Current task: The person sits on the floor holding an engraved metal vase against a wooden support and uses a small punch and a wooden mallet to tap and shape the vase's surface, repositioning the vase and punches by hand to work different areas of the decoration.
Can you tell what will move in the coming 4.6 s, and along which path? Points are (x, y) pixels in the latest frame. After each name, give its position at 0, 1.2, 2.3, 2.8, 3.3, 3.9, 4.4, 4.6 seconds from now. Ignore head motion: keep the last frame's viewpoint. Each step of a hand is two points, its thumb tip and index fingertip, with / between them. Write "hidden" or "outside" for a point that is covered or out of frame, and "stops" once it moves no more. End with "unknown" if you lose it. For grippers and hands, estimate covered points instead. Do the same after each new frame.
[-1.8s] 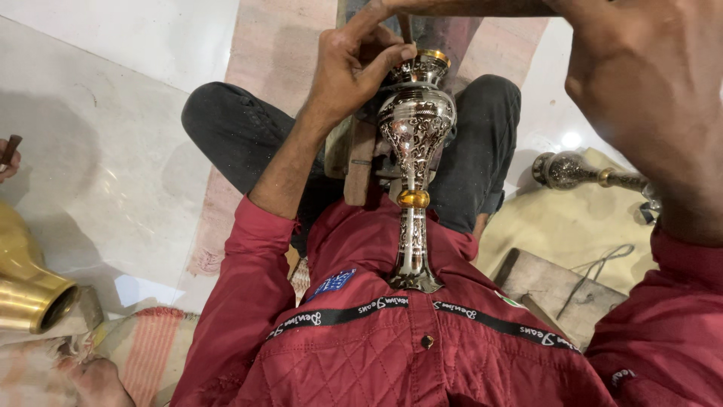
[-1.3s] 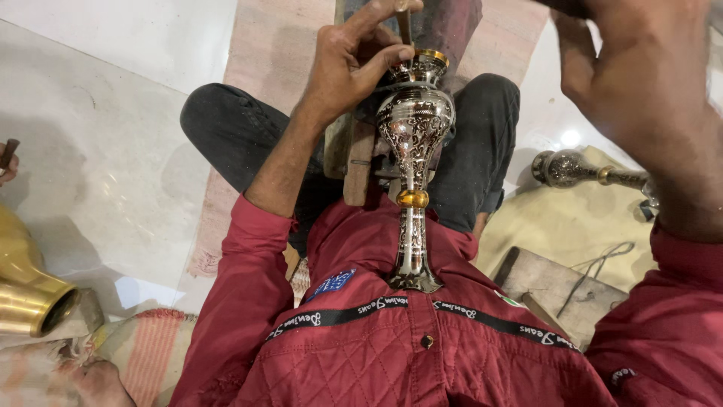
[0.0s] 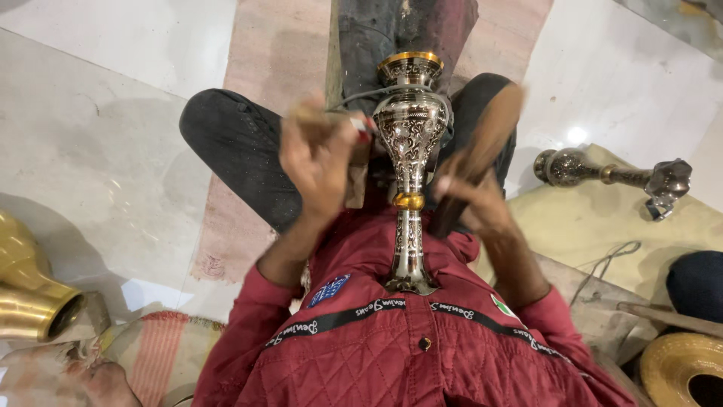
small metal punch: (337, 115) hidden (446, 28) (445, 28) (441, 25) stops
flat wooden mallet stick: (479, 156) (432, 178) (554, 37) (551, 20) (581, 21) (579, 22) (583, 17) (596, 23)
left hand: (348, 125)/(335, 115) (432, 245)/(436, 241) (432, 51)/(451, 2) (434, 50)/outside (432, 47)/outside (432, 43)/outside (437, 45)/(431, 8) (436, 46)/(423, 26)
right hand: (442, 186)/(449, 172) (418, 227)/(396, 186) (561, 79)/(574, 22) (567, 58)/(569, 13) (577, 51)/(586, 17) (563, 50)/(574, 19) (581, 42)/(603, 20) (579, 43)/(597, 14)

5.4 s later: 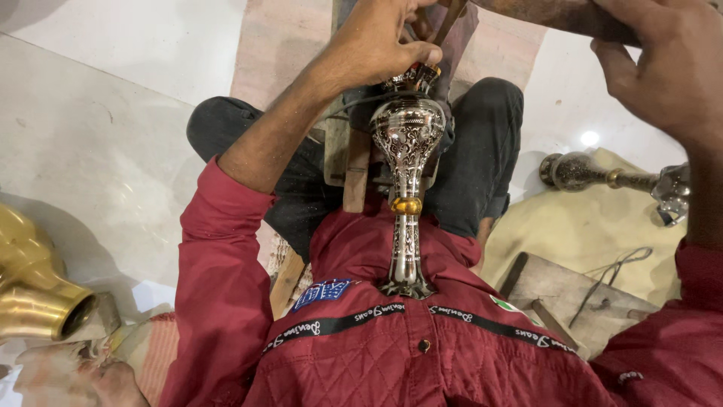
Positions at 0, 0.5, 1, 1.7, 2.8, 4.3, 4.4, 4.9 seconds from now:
small metal punch: (446, 26) (443, 24) (441, 26) (438, 25) (434, 24) (424, 25) (425, 24) (419, 26)
flat wooden mallet stick: (554, 15) (592, 9) (616, 13) (624, 9) outside outside outside outside
left hand: (443, 52)/(449, 5) (439, 48)/(440, 0) (439, 53)/(426, 28) (441, 52)/(428, 25) (439, 51)/(439, 5) (432, 55)/(435, 1) (424, 55)/outside (428, 61)/(434, 11)
right hand: (598, 48)/(605, 17) (601, 39)/(606, 3) (606, 37)/(607, 11) (606, 31)/(606, 5) (614, 19)/outside outside (617, 0)/(622, 2) (618, 2)/outside

